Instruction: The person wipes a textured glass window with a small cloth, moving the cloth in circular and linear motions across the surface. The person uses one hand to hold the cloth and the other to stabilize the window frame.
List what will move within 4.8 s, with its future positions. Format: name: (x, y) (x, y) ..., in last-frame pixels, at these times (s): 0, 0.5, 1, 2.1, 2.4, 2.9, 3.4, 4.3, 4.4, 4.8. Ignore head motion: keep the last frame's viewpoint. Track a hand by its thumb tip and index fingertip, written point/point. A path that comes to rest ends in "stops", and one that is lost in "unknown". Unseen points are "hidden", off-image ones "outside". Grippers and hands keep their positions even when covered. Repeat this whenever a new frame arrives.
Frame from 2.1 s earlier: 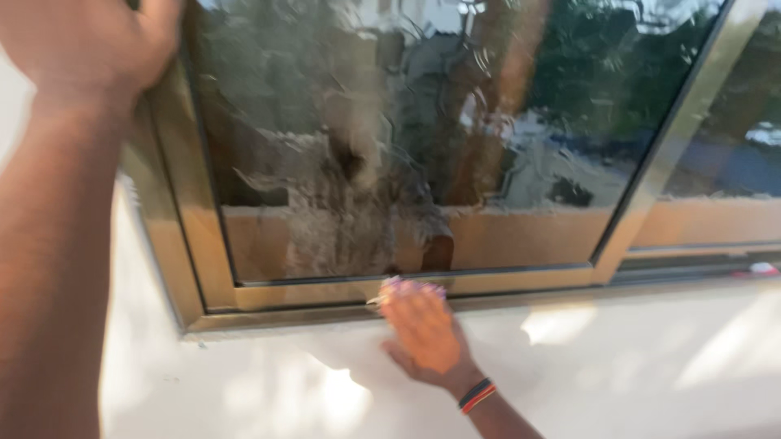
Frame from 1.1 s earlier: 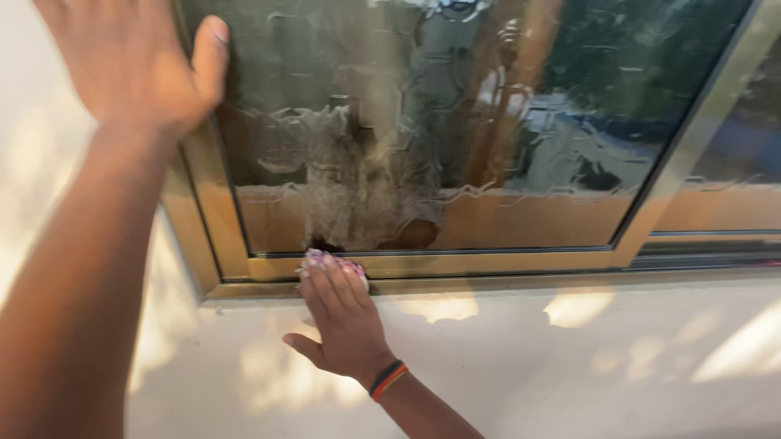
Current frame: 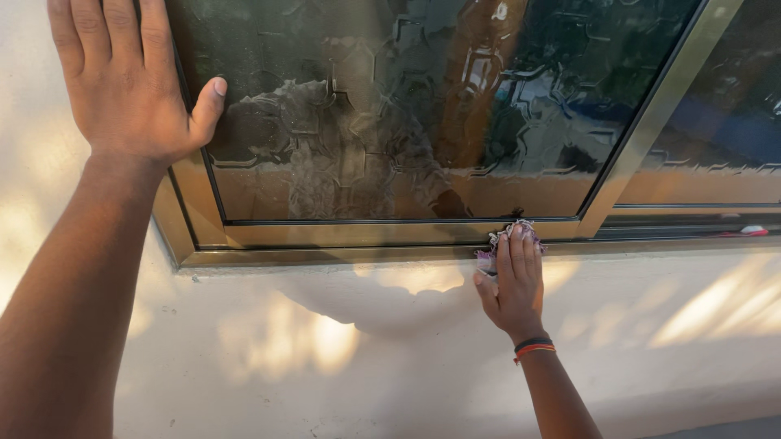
small purple plaid cloth: (506, 248) (288, 247) (228, 269) (505, 245) (383, 244) (288, 256) (347, 277) (339, 306) (347, 306) (337, 314)
left hand: (219, 77)/outside (216, 76)/outside (214, 75)/outside (206, 81)/outside (217, 75)/outside (293, 274)/(271, 219) (355, 283)/(343, 258) (319, 265)/(338, 272) (318, 265)/(338, 274) (320, 299)/(328, 295)
right hand: (473, 276)/(500, 234) (273, 320)/(270, 263) (240, 282)/(226, 250) (494, 251)/(497, 239) (366, 263)/(364, 241) (315, 245)/(300, 241) (352, 245)/(359, 273) (394, 291)/(383, 260) (384, 294)/(375, 276) (366, 291)/(361, 304)

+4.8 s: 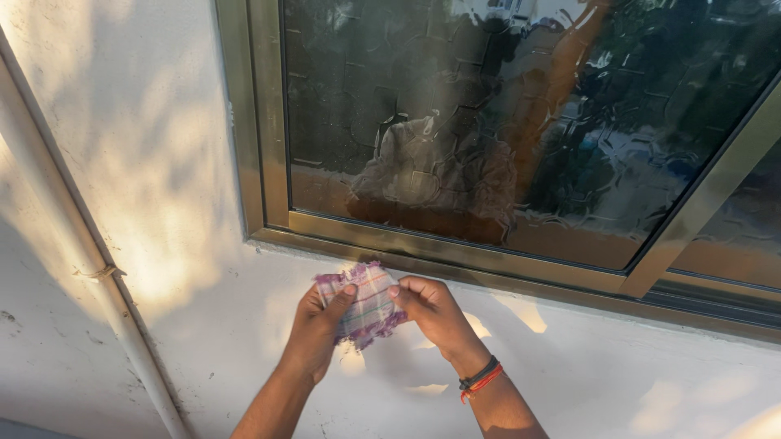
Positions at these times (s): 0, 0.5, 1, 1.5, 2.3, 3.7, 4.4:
small purple plaid cloth: (362, 304) (346, 361) (355, 333) (281, 309) (347, 232) (349, 225) (430, 241)
left hand: (350, 286)/(359, 286) (294, 367)/(290, 373) (306, 376)/(303, 375) (284, 310)/(274, 289) (385, 266)/(351, 217) (336, 274)/(373, 236) (401, 293)/(443, 260)
right hand: (391, 290)/(385, 301) (354, 326)/(368, 343) (344, 334)/(352, 343) (452, 353)/(453, 328) (748, 203)/(746, 201) (714, 201)/(690, 218) (716, 194)/(696, 211)

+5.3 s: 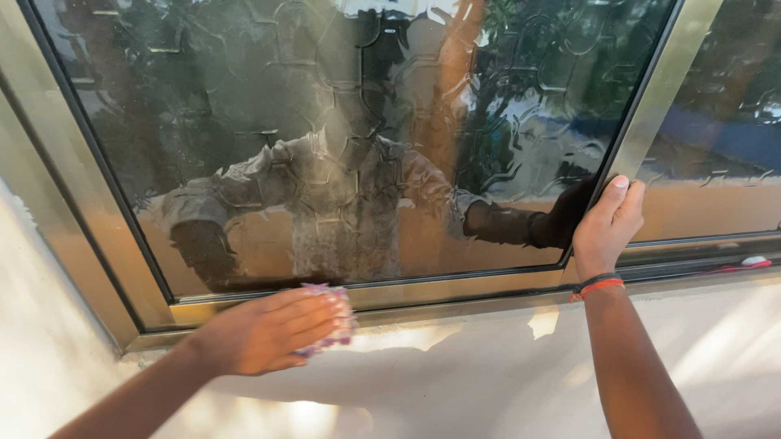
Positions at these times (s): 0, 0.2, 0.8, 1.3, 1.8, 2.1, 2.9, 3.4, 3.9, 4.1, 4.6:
small purple plaid cloth: (323, 318) (391, 301) (561, 299) (472, 310) (236, 334) (164, 335) (377, 308) (515, 287) (536, 290) (453, 305) (171, 345)
left hand: (309, 367)/(341, 316) (380, 353)/(415, 308) (549, 326)/(576, 295) (454, 336)/(488, 305) (259, 371)/(251, 323) (229, 350)/(169, 314) (438, 360)/(394, 301) (516, 360)/(536, 301) (531, 355)/(558, 300) (441, 370)/(472, 321) (209, 396)/(211, 342)

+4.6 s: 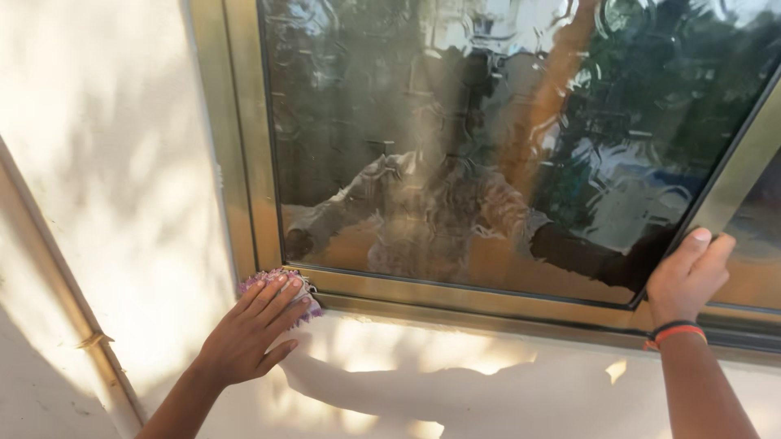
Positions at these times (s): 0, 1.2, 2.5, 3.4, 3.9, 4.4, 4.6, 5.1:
small purple plaid cloth: (281, 295) (629, 333) (386, 289) (604, 308) (379, 282) (321, 289) (406, 299) (618, 326)
left hand: (298, 343)/(308, 301) (629, 402)/(659, 361) (395, 345)/(412, 297) (584, 367)/(622, 327) (377, 335)/(407, 295) (322, 334)/(351, 300) (403, 348)/(436, 311) (613, 392)/(647, 334)

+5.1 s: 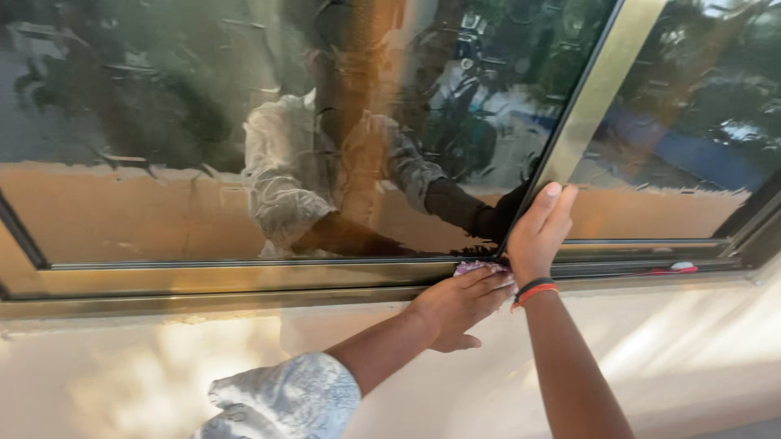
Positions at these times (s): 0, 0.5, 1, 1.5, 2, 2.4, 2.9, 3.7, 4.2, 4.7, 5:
small purple plaid cloth: (483, 279) (510, 274) (327, 289) (58, 291) (331, 272) (482, 261) (568, 152) outside outside outside outside
left hand: (479, 346)/(508, 284) (507, 346)/(534, 290) (322, 361)/(355, 300) (97, 355)/(109, 289) (330, 346)/(361, 279) (499, 330)/(510, 266) (591, 208)/(617, 145) outside outside outside outside
right hand: (553, 186)/(546, 191) (552, 186)/(547, 188) (552, 185)/(547, 195) (555, 190)/(545, 204) (561, 206)/(536, 211) (564, 212)/(528, 207) (564, 211)/(522, 200) (605, 99)/(584, 91) outside outside outside

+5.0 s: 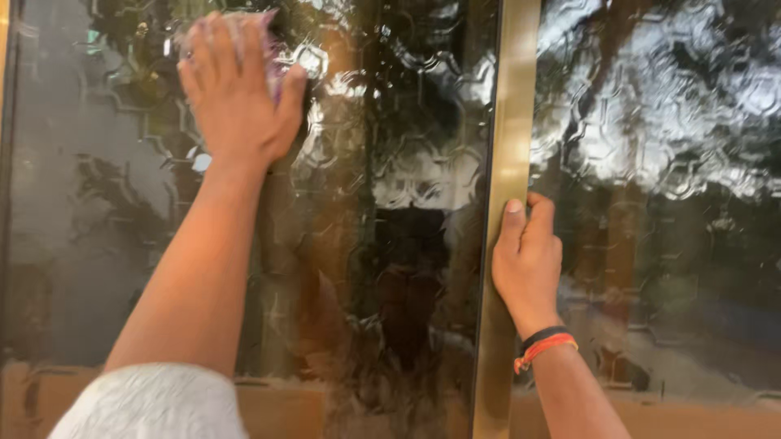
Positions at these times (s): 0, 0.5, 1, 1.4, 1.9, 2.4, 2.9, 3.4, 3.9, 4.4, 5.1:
small purple plaid cloth: (232, 51) (292, 316) (265, 158) (44, 162) (46, 85) (202, 51) (390, 188) (35, 108) (324, 275) (305, 101) (294, 108)
left hand: (297, 73)/(245, 21) (356, 354)/(311, 280) (319, 201)/(288, 135) (120, 184)/(66, 124) (123, 108)/(65, 45) (273, 76)/(232, 15) (406, 249)/(422, 178) (98, 136)/(56, 73) (318, 361)/(353, 302) (322, 111)/(309, 88) (319, 164)/(321, 93)
right hand: (513, 206)/(521, 201) (500, 258)/(514, 255) (502, 278)/(512, 276) (499, 248)/(522, 243) (503, 159)/(525, 180) (495, 156)/(519, 174) (504, 162)/(516, 179) (512, 167)/(521, 188) (511, 169)/(520, 187) (503, 165)/(513, 177) (499, 167)/(514, 182)

